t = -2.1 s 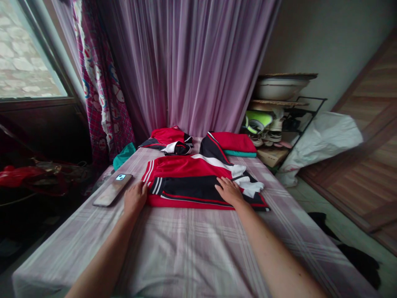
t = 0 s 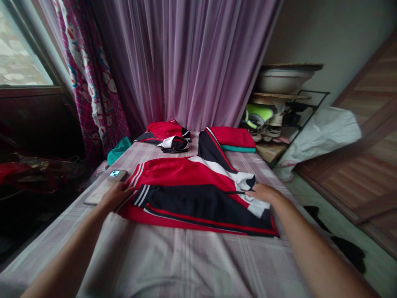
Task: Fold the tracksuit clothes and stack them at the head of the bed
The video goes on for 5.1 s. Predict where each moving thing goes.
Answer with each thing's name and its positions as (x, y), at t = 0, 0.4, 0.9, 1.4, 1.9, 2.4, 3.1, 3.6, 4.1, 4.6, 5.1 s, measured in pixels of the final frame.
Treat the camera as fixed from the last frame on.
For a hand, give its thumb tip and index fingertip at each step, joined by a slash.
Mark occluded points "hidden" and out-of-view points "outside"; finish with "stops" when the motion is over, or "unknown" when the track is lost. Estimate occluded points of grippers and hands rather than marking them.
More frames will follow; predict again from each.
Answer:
red, navy and white tracksuit jacket: (195, 196) (193, 196) (192, 196) (189, 193) (193, 194) (197, 201) (196, 204) (197, 202) (196, 193) (198, 189) (202, 190)
left hand: (134, 187)/(128, 189) (147, 178)/(148, 172) (156, 171)/(156, 173) (160, 162)/(161, 161) (158, 162)/(157, 165) (148, 178)/(154, 178) (142, 169)/(141, 170) (143, 174)/(137, 176) (159, 173)/(162, 169) (185, 190)/(197, 176) (201, 202)/(198, 203)
right hand: (247, 192)/(252, 193) (226, 176)/(226, 167) (228, 167)/(227, 169) (213, 144)/(216, 141) (234, 138)/(237, 141) (237, 190)/(242, 191) (240, 178)/(247, 184) (237, 171)/(239, 170) (232, 164)/(234, 168) (205, 200)/(201, 203) (221, 212)/(210, 205)

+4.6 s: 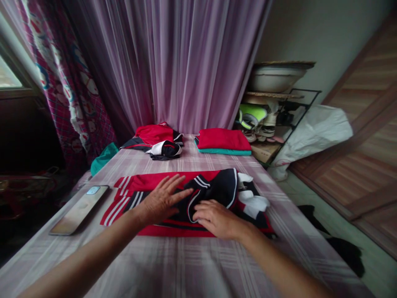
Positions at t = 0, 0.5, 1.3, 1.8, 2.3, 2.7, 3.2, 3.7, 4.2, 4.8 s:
left hand: (175, 206)/(189, 189) (193, 222)/(190, 221) (164, 219)/(159, 214) (144, 177)/(141, 180) (159, 184)/(159, 179) (172, 187)/(173, 185) (171, 182)/(171, 184) (172, 196)/(174, 186) (182, 195)/(181, 182) (159, 186)/(155, 176)
right hand: (198, 218)/(193, 222) (218, 231)/(204, 223) (239, 184)/(233, 182) (225, 175)/(226, 177) (221, 177)/(217, 176) (211, 184)/(208, 185) (204, 194)/(201, 191) (201, 187)/(202, 192) (208, 178)/(209, 169) (192, 184)/(194, 177)

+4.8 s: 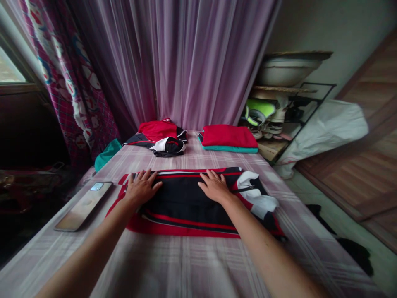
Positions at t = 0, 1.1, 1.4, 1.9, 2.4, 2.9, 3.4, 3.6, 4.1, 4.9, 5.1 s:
left hand: (163, 183)/(160, 173) (157, 181)/(155, 173) (131, 187)/(132, 182) (125, 201)/(123, 205) (118, 211)/(114, 210) (147, 209)/(149, 203) (155, 185)/(151, 176) (157, 183)/(149, 174) (159, 191)/(159, 181) (128, 195)/(125, 190) (124, 196)/(125, 191)
right hand: (198, 182)/(199, 174) (198, 191)/(199, 181) (208, 190)/(205, 185) (216, 199)/(212, 193) (218, 201)/(214, 194) (207, 208)/(204, 196) (207, 208)/(204, 196) (208, 206)/(205, 195) (210, 201)/(210, 187) (211, 206)/(210, 193) (212, 206)/(210, 193)

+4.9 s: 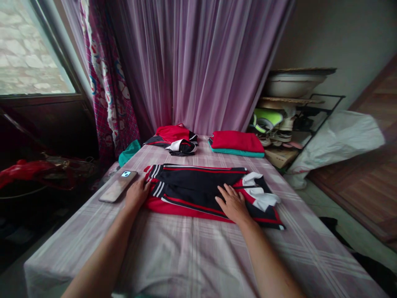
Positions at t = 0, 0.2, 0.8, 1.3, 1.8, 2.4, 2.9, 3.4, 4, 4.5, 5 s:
red, navy and white tracksuit jacket: (205, 191) (205, 191) (205, 192) (205, 191) (206, 192) (206, 193) (200, 194) (198, 187) (224, 194) stops
left hand: (149, 182)/(146, 178) (146, 182)/(146, 179) (146, 187)/(145, 185) (147, 188)/(142, 190) (148, 188)/(142, 185) (147, 188)/(140, 197) (146, 192)/(143, 193) (160, 178)/(156, 178) (221, 200)/(219, 198) (206, 186)/(207, 179) (195, 170)/(197, 169)
right hand: (218, 197)/(217, 187) (218, 197)/(218, 187) (219, 197)/(218, 188) (219, 197)/(218, 188) (219, 197)/(218, 188) (189, 175)/(186, 171) (158, 170)/(156, 167) (178, 158)/(173, 156) (217, 165)/(212, 164) (217, 165)/(214, 157) (239, 169)/(244, 164)

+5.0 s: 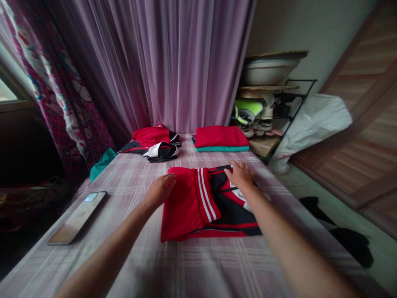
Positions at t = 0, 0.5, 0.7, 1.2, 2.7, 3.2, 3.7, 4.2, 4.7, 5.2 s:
red, navy and white tracksuit jacket: (210, 204) (212, 203) (191, 193) (182, 203) (183, 207) (181, 206) stops
left hand: (175, 181)/(179, 178) (173, 180)/(170, 180) (158, 202)/(151, 203) (159, 193)/(155, 189) (153, 195)/(150, 199) (155, 199)/(153, 201) (153, 196)/(152, 197) (172, 207)/(173, 194) (173, 205)/(173, 191) (146, 204)/(152, 197)
right hand: (226, 170)/(230, 163) (232, 162)/(233, 162) (200, 144)/(199, 141) (208, 181)/(211, 178) (207, 190)/(212, 197) (205, 193)/(206, 190) (208, 191)/(211, 190) (190, 207)/(185, 195) (198, 208)/(195, 195) (203, 209)/(199, 197)

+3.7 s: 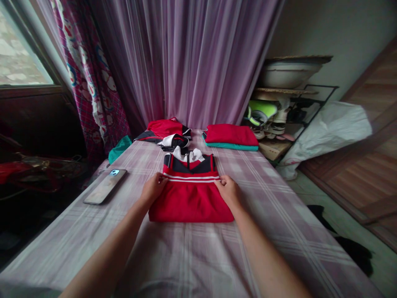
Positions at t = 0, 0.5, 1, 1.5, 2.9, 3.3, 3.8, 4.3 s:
left hand: (166, 179)/(164, 180) (183, 188)/(184, 179) (183, 188)/(183, 177) (160, 183)/(164, 180) (154, 204)/(155, 202) (154, 218)/(160, 199) (154, 221)/(161, 207) (159, 215)/(164, 200)
right hand: (215, 179)/(217, 180) (198, 190)/(195, 180) (205, 193)/(203, 182) (210, 194)/(206, 185) (221, 192)/(218, 189) (221, 192)/(218, 190) (223, 213)/(218, 203) (227, 219)/(216, 201)

